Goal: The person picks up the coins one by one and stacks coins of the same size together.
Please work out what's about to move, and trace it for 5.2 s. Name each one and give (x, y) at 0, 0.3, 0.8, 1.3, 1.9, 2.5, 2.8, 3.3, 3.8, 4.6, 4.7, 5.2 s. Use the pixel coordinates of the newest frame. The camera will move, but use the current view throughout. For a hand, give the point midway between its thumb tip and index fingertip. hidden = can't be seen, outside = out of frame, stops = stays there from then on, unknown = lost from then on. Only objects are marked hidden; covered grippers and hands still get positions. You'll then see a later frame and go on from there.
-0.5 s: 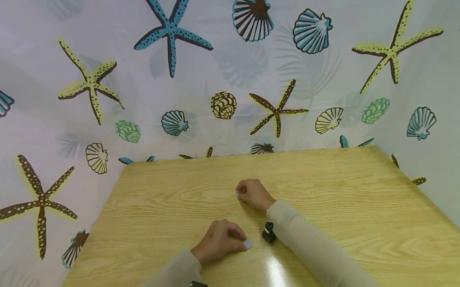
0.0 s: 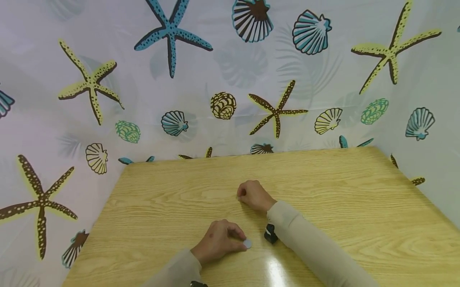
small silver coin: (247, 244) (247, 244) (247, 243) (247, 243) (248, 243) (248, 242) (248, 242) (248, 242) (257, 242) (265, 241) stops
small silver coin: (238, 197) (240, 200) (249, 205) (258, 216) (264, 233) (267, 240) (267, 240) (267, 242) (267, 242) (267, 242) (267, 242) hidden
left hand: (247, 239) (247, 239) (247, 239) (247, 239) (248, 238) (249, 238) (249, 238) (251, 238) (259, 238) (265, 236) stops
right hand: (239, 195) (240, 196) (250, 200) (258, 211) (263, 226) (266, 235) (266, 234) (266, 236) (268, 237) (268, 237) (268, 237) (273, 205)

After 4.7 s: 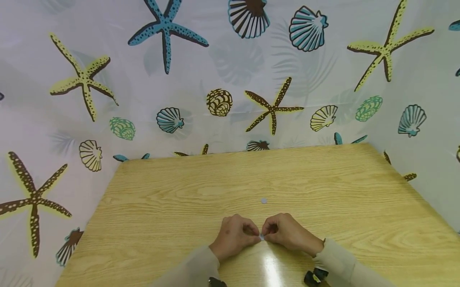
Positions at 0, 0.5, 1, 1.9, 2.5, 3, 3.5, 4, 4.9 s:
small silver coin: (264, 200) (264, 200) (264, 200) (266, 203) (271, 207) (270, 219) (268, 227) (266, 232) (263, 236)
right hand: (263, 233) (269, 201) (262, 196) (266, 200) (270, 203) (270, 214) (268, 221) (266, 226) (265, 232)

